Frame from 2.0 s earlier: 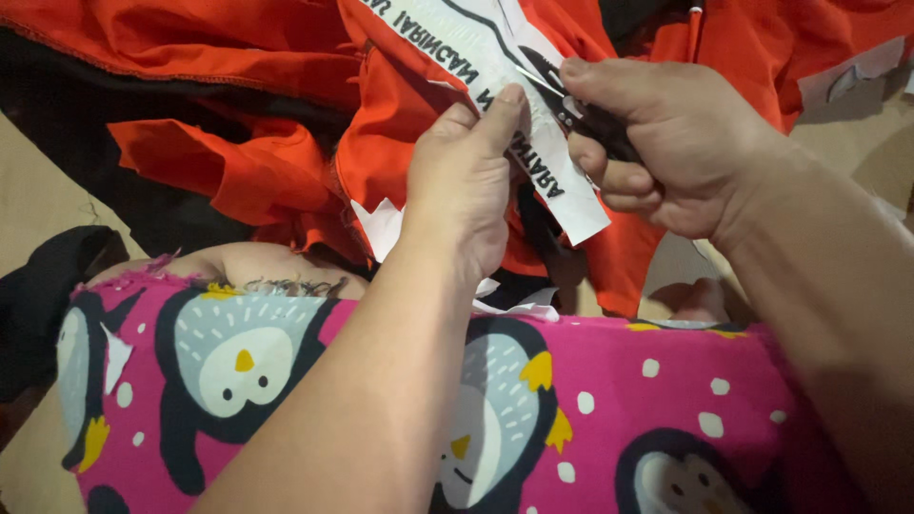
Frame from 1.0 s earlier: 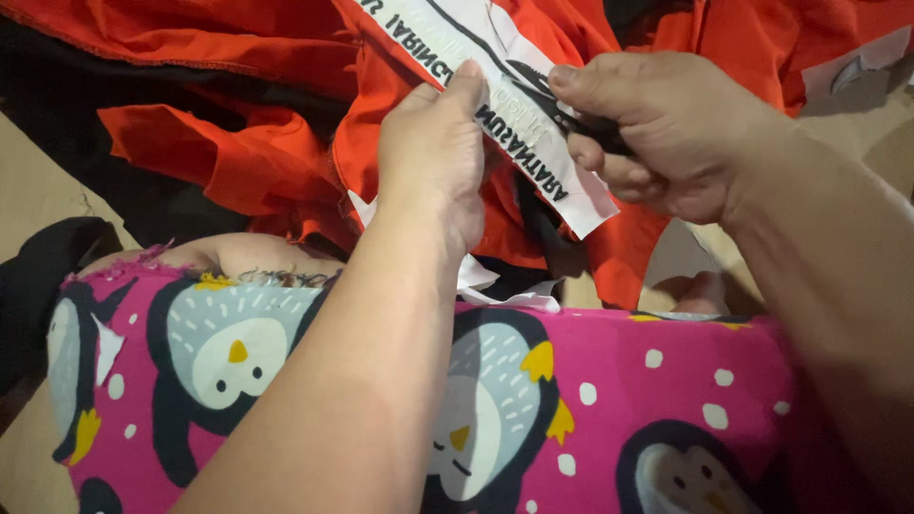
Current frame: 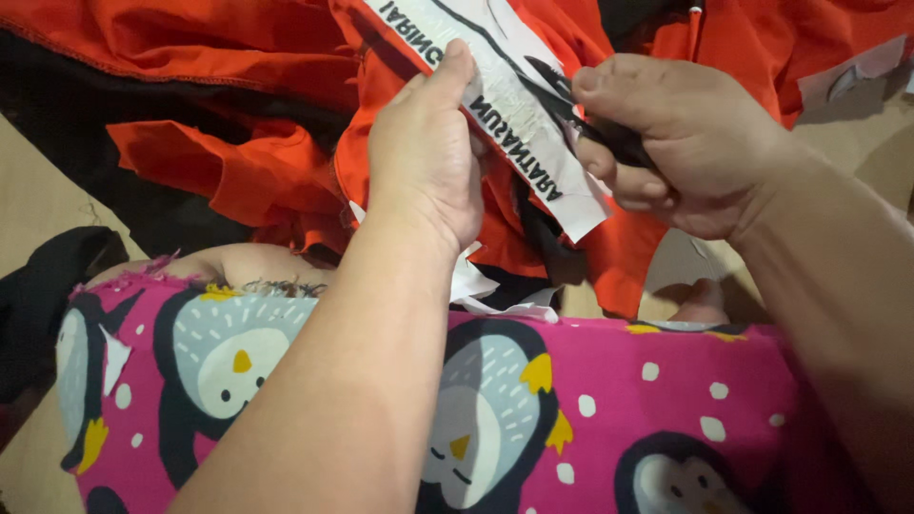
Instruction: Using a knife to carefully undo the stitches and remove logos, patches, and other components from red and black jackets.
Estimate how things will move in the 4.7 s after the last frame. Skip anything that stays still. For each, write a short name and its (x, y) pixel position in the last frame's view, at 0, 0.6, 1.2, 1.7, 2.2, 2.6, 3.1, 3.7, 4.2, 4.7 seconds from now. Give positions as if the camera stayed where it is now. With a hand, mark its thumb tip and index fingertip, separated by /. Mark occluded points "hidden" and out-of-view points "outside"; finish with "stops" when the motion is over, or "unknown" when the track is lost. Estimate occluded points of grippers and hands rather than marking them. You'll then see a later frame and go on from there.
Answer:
red and black jacket with white embroidery backing: (428, 69) (435, 78) (433, 83) (434, 84) (430, 80) (433, 86) (430, 92) (421, 84) (432, 84) (435, 88)
black thread snips: (583, 117) (580, 106) (580, 113) (585, 125) (578, 120) (579, 125) (564, 124) (562, 143) (562, 134) (571, 135)
left hand: (461, 46)/(463, 80) (488, 62)/(501, 88) (488, 70)/(508, 95) (481, 72)/(507, 88) (479, 68)/(499, 95) (477, 74)/(491, 110) (471, 78)/(494, 104) (449, 68)/(465, 76) (481, 84)/(473, 79) (501, 87)/(486, 81)
right hand: (576, 89)/(581, 112) (570, 68)/(583, 115) (568, 72)/(575, 122) (573, 87)/(592, 129) (573, 79)/(581, 145) (567, 88)/(578, 138) (554, 87)/(573, 117) (543, 107)/(562, 132) (552, 98)/(569, 143) (560, 95)/(558, 141)

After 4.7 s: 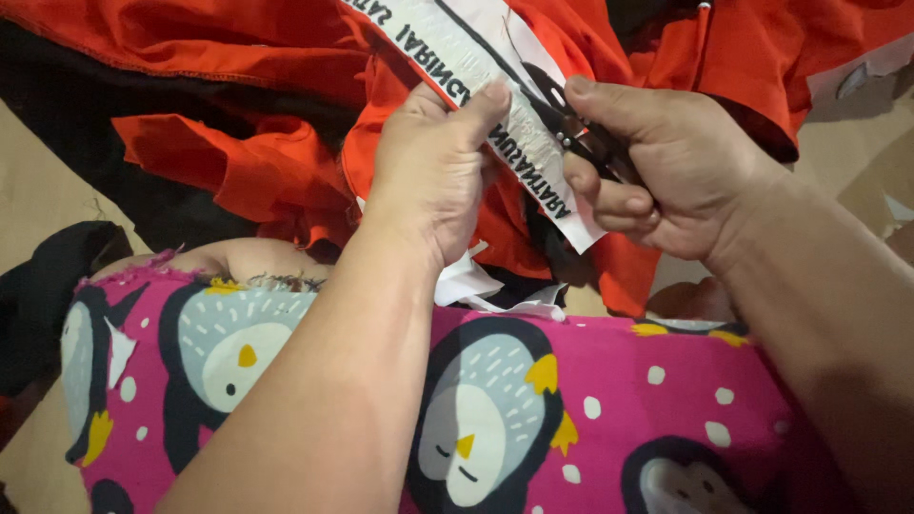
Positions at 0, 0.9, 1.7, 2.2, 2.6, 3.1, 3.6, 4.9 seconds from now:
black thread snips: (580, 131) (580, 130) (575, 121) (571, 110) (564, 109) (581, 107) (576, 102) (567, 92)
left hand: (509, 82)/(494, 76) (513, 77)/(510, 77) (478, 53)/(481, 77) (485, 72)/(492, 87) (487, 76)/(480, 92) (516, 94)/(507, 70) (514, 90)/(499, 63) (497, 80)/(508, 80)
right hand: (570, 90)/(567, 137) (563, 87)/(580, 106) (561, 82)/(590, 101) (563, 67)/(577, 103) (549, 71)/(569, 100) (567, 65)/(581, 115) (571, 51)/(564, 117) (553, 49)/(565, 94)

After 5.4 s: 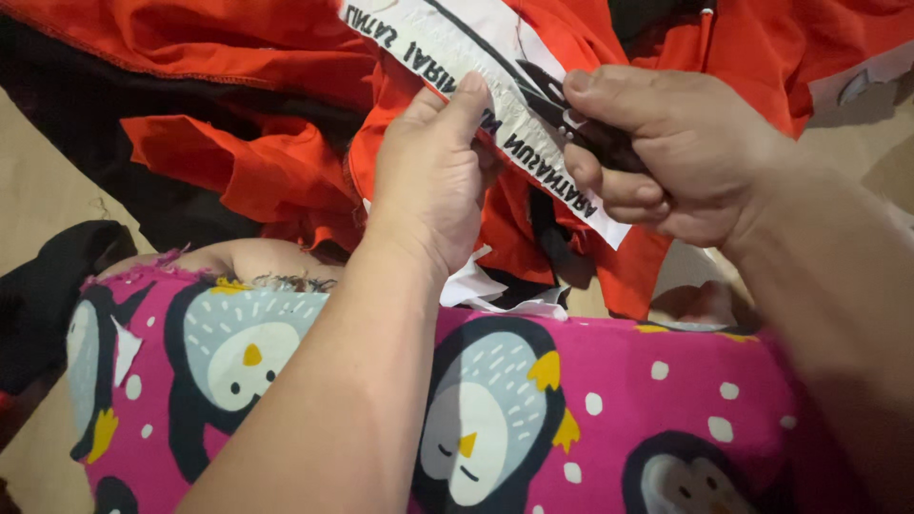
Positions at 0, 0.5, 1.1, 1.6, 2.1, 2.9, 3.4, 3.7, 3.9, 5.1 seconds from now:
red and black jacket with white embroidery backing: (440, 83) (469, 109) (509, 85) (487, 64) (474, 90) (478, 99) (479, 96) (489, 89) (490, 85) (528, 42)
black thread snips: (577, 123) (586, 147) (600, 84) (612, 44) (600, 73) (596, 135) (584, 146) (592, 149) (594, 146) (660, 110)
left hand: (478, 76)/(482, 90) (459, 60)/(458, 79) (497, 29)/(498, 47) (527, 73)/(526, 106) (536, 118)/(536, 127) (548, 138)/(538, 132) (554, 142)/(542, 129) (565, 141)/(550, 128) (594, 165)/(582, 136) (598, 56)/(586, 44)
right hand: (566, 83)/(581, 133) (538, 155)/(562, 140) (559, 108)/(578, 121) (555, 71)/(567, 78) (550, 90)/(550, 104) (580, 120)/(598, 153) (566, 128)/(571, 164) (567, 126)/(570, 159) (577, 117)/(584, 155) (666, 114)/(665, 156)

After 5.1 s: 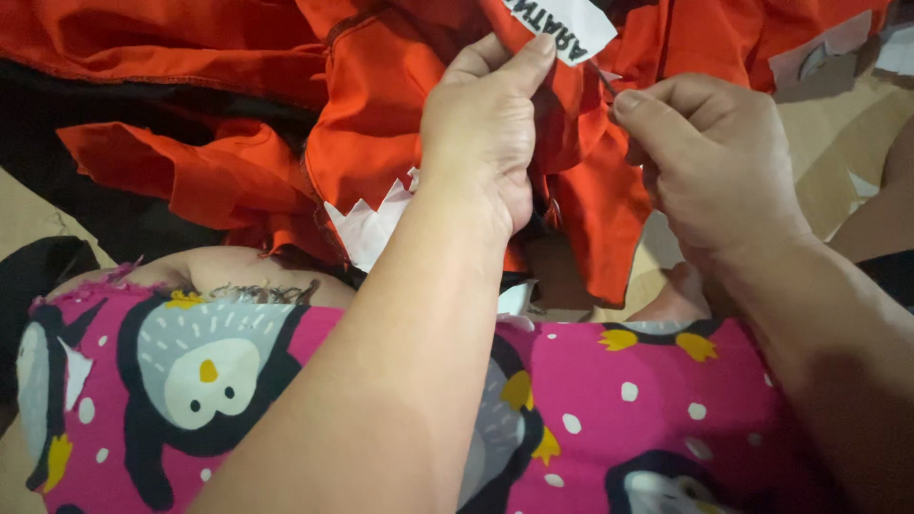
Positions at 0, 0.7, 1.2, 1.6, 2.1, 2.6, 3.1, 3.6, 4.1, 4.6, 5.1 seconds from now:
red and black jacket with white embroidery backing: (478, 29) (463, 37) (465, 44) (454, 50) (457, 46) (455, 41) (449, 26) (446, 37) (447, 44) (441, 41) (449, 40)
black thread snips: (614, 91) (586, 90) (584, 90) (591, 81) (573, 97) (575, 97) (574, 108) (564, 114) stops
left hand: (549, 40)/(537, 28) (538, 58)/(528, 46) (534, 66)/(524, 50) (517, 63)/(506, 49) (524, 61)/(516, 44) (524, 69)/(516, 57) (505, 43)/(495, 32) (510, 60)/(495, 56) (507, 66)/(493, 58) (498, 57)/(484, 54) (504, 59)/(486, 75)
right hand: (621, 95)/(622, 138) (598, 88)/(594, 128) (592, 99)/(587, 123) (604, 96)/(598, 117) (586, 109)/(585, 118) (585, 107)/(583, 135) (574, 118)/(575, 147) (575, 122)/(570, 143) (576, 124)/(576, 150) stops

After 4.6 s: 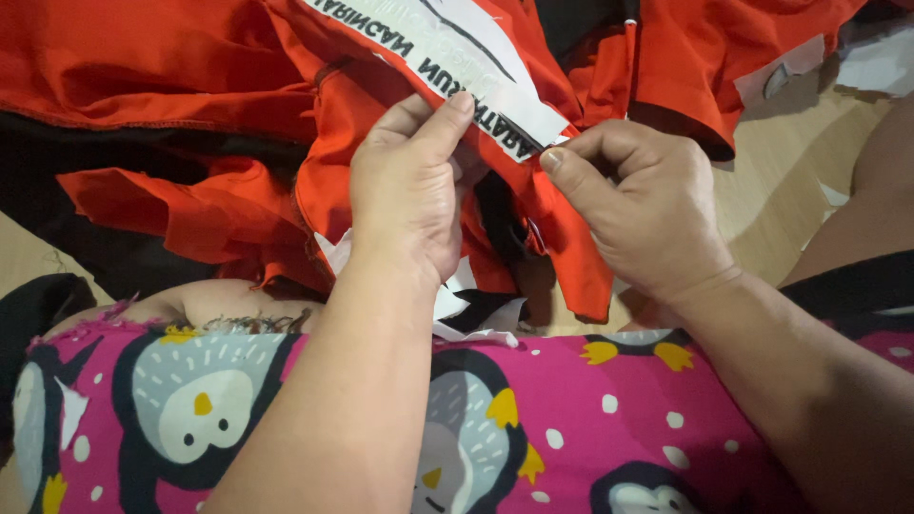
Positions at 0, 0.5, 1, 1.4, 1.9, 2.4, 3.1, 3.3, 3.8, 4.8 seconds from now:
left hand: (471, 96)/(458, 93) (477, 97)/(461, 111) (479, 105)/(461, 114) (479, 111)/(459, 103) (486, 112)/(469, 105) (491, 110)/(477, 92) (493, 117)/(481, 89) (492, 120)/(478, 96) (459, 94)/(444, 100) (467, 93)/(449, 99)
right hand: (550, 153)/(554, 175) (547, 154)/(554, 178) (545, 154)/(548, 173) (546, 162)/(550, 163) (541, 163)/(557, 172) (541, 157)/(559, 164) (544, 153)/(554, 171) (543, 156)/(552, 165) (547, 154)/(555, 161) (547, 156)/(563, 153)

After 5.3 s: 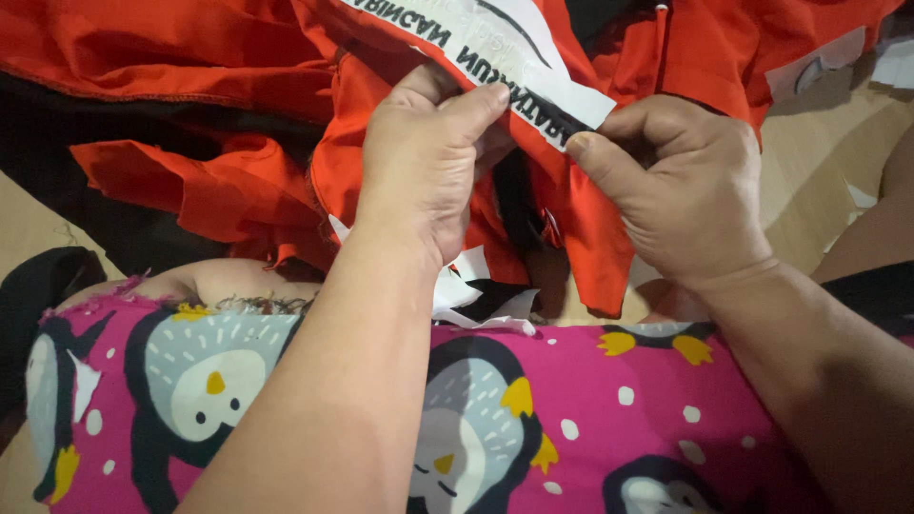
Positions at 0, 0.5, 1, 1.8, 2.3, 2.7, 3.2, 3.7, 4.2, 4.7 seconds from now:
red and black jacket with white embroidery backing: (450, 60) (452, 60) (455, 60) (451, 71) (453, 59) (450, 67) (454, 89) (399, 105) (399, 105) (410, 93)
black thread snips: (571, 126) (572, 124) (571, 121) (570, 123) (569, 119) (629, 103) (626, 86) (541, 126) (545, 129) (514, 119)
narrow white backing strip: hidden hidden hidden hidden hidden (575, 48) (514, 119) (462, 178) (474, 180) (490, 198)
left hand: (511, 92)/(499, 69) (510, 86)/(495, 76) (518, 91)/(501, 67) (522, 103)/(509, 78) (521, 96)/(506, 71) (466, 97)/(454, 113) (537, 95)/(531, 149) (458, 129)/(459, 147) (478, 139)/(472, 126) (494, 149)/(478, 107)
right hand: (577, 137)/(593, 146) (577, 138)/(593, 140) (577, 141)/(597, 142) (578, 130)/(599, 141) (574, 137)/(601, 139) (632, 107)/(621, 114) (564, 100)/(576, 128) (531, 109)/(524, 188) (527, 123)/(571, 154) (520, 114)/(521, 161)

